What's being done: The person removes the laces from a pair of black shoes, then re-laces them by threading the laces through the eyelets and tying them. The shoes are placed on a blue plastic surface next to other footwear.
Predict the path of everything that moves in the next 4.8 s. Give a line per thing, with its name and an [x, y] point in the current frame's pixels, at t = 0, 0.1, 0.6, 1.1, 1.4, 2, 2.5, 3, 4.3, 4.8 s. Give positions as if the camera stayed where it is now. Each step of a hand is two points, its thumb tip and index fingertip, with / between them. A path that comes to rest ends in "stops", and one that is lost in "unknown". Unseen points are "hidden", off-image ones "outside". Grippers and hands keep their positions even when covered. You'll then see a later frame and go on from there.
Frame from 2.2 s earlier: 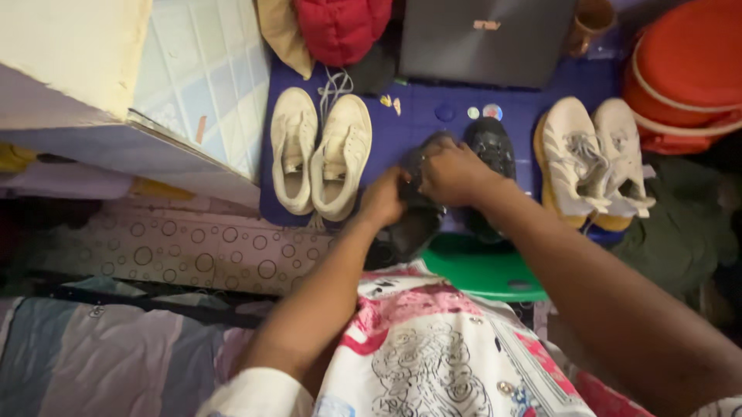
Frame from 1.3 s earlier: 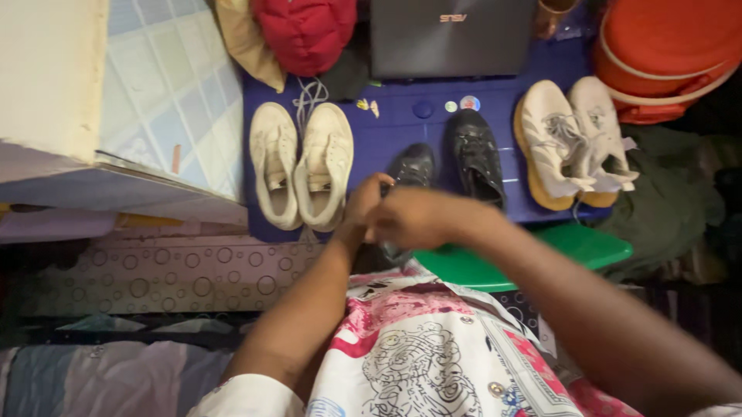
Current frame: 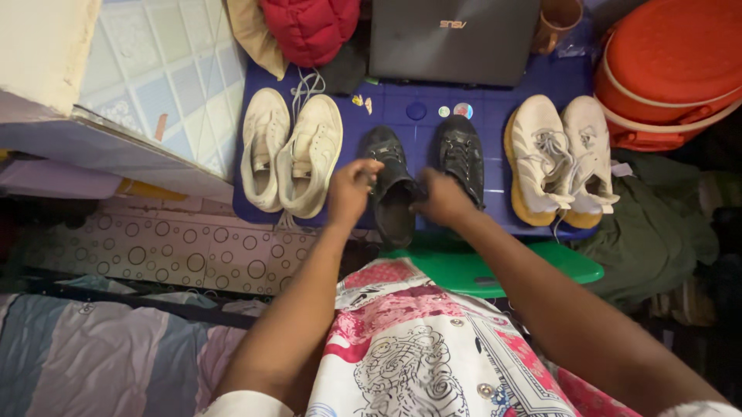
left hand: [371, 161]/[377, 164] [348, 148]/[366, 160] [340, 165]/[332, 151] [395, 173]/[394, 171] [388, 190]/[381, 191] [396, 171]/[408, 164] [397, 163]/[407, 163] [407, 164]/[412, 164] [402, 95]/[408, 94] [383, 162]/[379, 152]
right hand: [415, 205]/[420, 180] [414, 211]/[419, 193] [405, 200]/[417, 179] [417, 189]/[426, 175] [418, 193]/[419, 169] [420, 194]/[414, 173] [421, 197]/[418, 181] stops

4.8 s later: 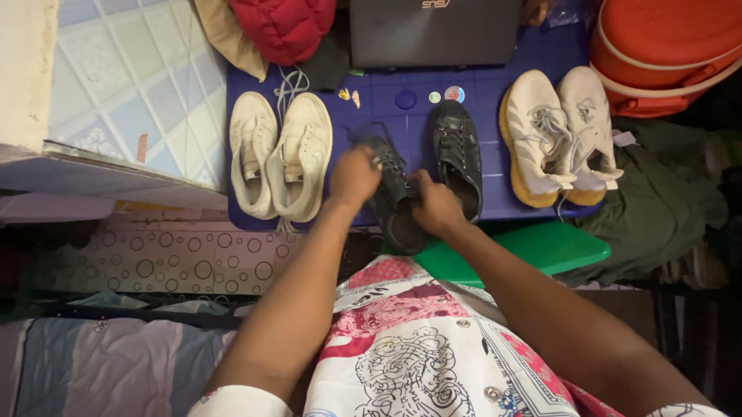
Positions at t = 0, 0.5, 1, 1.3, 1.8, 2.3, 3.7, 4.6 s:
black lace-up shoe: [391, 193] [392, 196] [403, 184] [403, 189] [403, 185] [398, 183] [411, 180] [431, 210]
black shoelace: [386, 156] [387, 145] [399, 158] [408, 158] [396, 156] [390, 155] [409, 150] [436, 170]
left hand: [378, 165]/[372, 155] [386, 171]/[385, 168] [382, 160]/[387, 167] [412, 163]/[397, 155] [383, 121]/[387, 130] [367, 82]/[372, 110] [399, 168]/[392, 168] [407, 167]/[401, 174]
right hand: [416, 201]/[413, 176] [413, 203]/[411, 181] [420, 206]/[430, 183] [420, 207]/[431, 185] [420, 209]/[428, 185] [417, 201]/[427, 184] [438, 205]/[440, 186] [447, 217]/[458, 210]

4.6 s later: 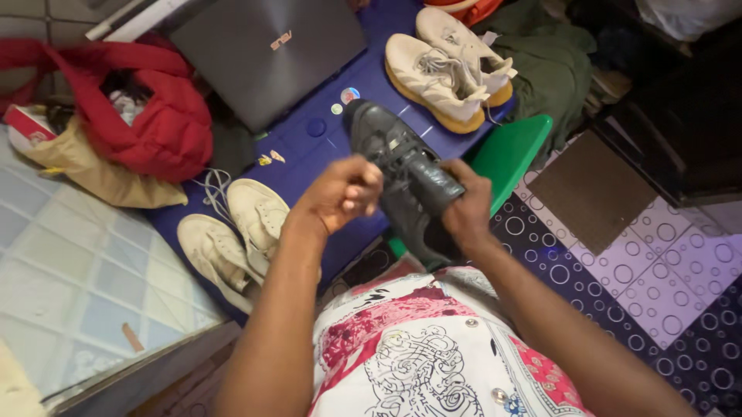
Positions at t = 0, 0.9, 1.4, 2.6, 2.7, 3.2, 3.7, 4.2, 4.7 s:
black lace-up shoe: [415, 188] [436, 184] [459, 192] [443, 182] [439, 182] [439, 167] [430, 163] [439, 171] [452, 181]
black shoelace: [397, 154] [422, 155] [448, 166] [438, 157] [437, 153] [436, 128] [443, 136] [449, 144] [467, 155]
left hand: [373, 170]/[372, 179] [403, 153]/[394, 167] [339, 110]/[341, 125] [434, 155]/[432, 162] [433, 141]/[435, 138] [432, 155]/[429, 128] [419, 190]/[398, 150] [415, 201]/[404, 149] [425, 211]/[415, 155]
right hand: [432, 183]/[435, 171] [465, 180]/[462, 169] [488, 185]/[483, 176] [454, 181]/[459, 164] [451, 182]/[457, 167] [465, 173]/[464, 154] [462, 158]/[468, 140] [448, 141]/[445, 129] [487, 172]/[485, 168]

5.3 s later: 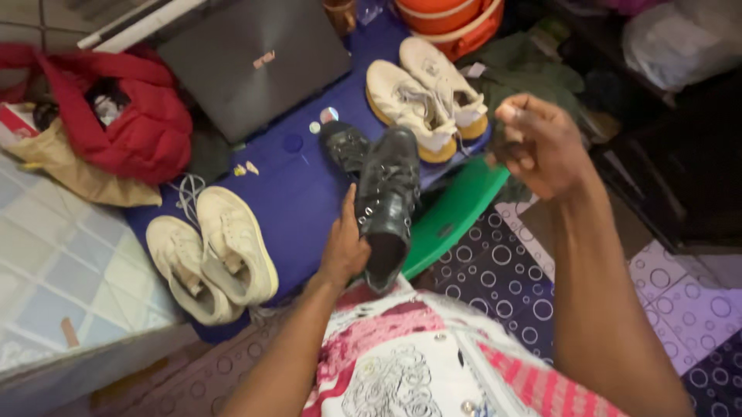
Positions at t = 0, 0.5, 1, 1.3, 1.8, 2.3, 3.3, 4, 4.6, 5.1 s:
black lace-up shoe: [387, 205] [360, 195] [364, 178] [369, 208] [363, 205] [376, 213] [389, 201] [372, 187] [368, 194] [367, 198]
black shoelace: [397, 180] [381, 171] [373, 149] [359, 170] [347, 161] [362, 179] [366, 177] [356, 160] [357, 167] [354, 166]
left hand: [362, 239]/[352, 184] [333, 220]/[323, 171] [361, 208]/[335, 159] [353, 180]/[358, 158] [342, 73]/[350, 74] [359, 167]/[349, 159] [313, 192]/[302, 207] [353, 162]/[353, 148] [355, 159]/[356, 156] [354, 164]/[361, 152]
right hand: [504, 113]/[495, 116] [455, 184]/[448, 181] [383, 223]/[388, 200] [403, 229]/[396, 204] [402, 232]/[393, 210] [413, 229]/[398, 208] [434, 219]/[420, 199] [407, 211]/[395, 178] [402, 217]/[393, 184] [400, 219]/[390, 188]

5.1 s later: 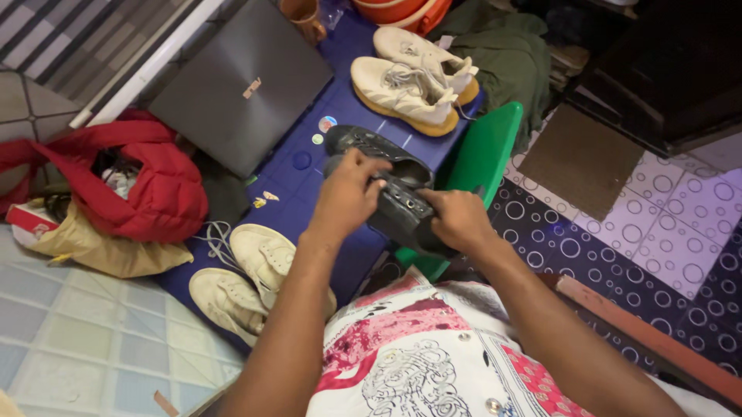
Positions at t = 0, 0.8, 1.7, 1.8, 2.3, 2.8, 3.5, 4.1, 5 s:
black lace-up shoe: [398, 212] [405, 218] [412, 238] [411, 236] [410, 244] [402, 234] [397, 235] [410, 231] [425, 223]
black shoelace: [383, 186] [378, 200] [388, 224] [386, 221] [392, 233] [372, 210] [365, 214] [382, 213] [392, 212]
left hand: [382, 184]/[384, 171] [366, 189]/[368, 187] [384, 217]/[375, 217] [374, 209]/[370, 209] [393, 229]/[384, 219] [358, 185]/[362, 176] [362, 176]/[360, 176] [380, 204]/[379, 199] [378, 172]/[356, 153]
right hand: [437, 221]/[417, 194] [443, 213]/[418, 196] [450, 218]/[422, 210] [449, 217]/[420, 209] [451, 226]/[419, 215] [446, 224]/[416, 205] [436, 227]/[412, 209] [449, 218]/[420, 201] [474, 208]/[444, 195]

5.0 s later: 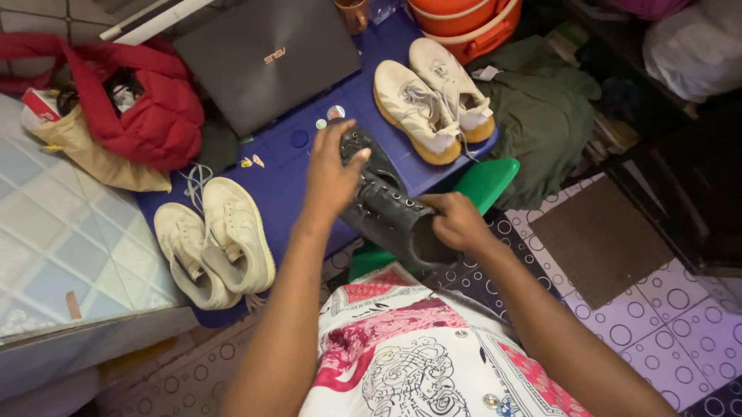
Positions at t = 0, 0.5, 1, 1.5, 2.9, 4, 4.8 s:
black lace-up shoe: [391, 218] [377, 194] [371, 223] [359, 214] [369, 232] [371, 221] [364, 214]
black shoelace: [364, 196] [364, 157] [363, 183] [367, 178] [360, 204] [369, 191] [383, 191]
left hand: [360, 152]/[347, 127] [340, 183]/[372, 173] [370, 210]/[377, 202] [361, 202]/[371, 200] [363, 205]/[383, 199] [365, 213]/[374, 200] [359, 212]/[366, 200]
right hand: [440, 220]/[418, 199] [409, 217]/[403, 198] [370, 193]/[361, 188] [374, 186]/[367, 177] [336, 193]/[352, 203] [350, 184]/[355, 196] [466, 188]/[452, 201]

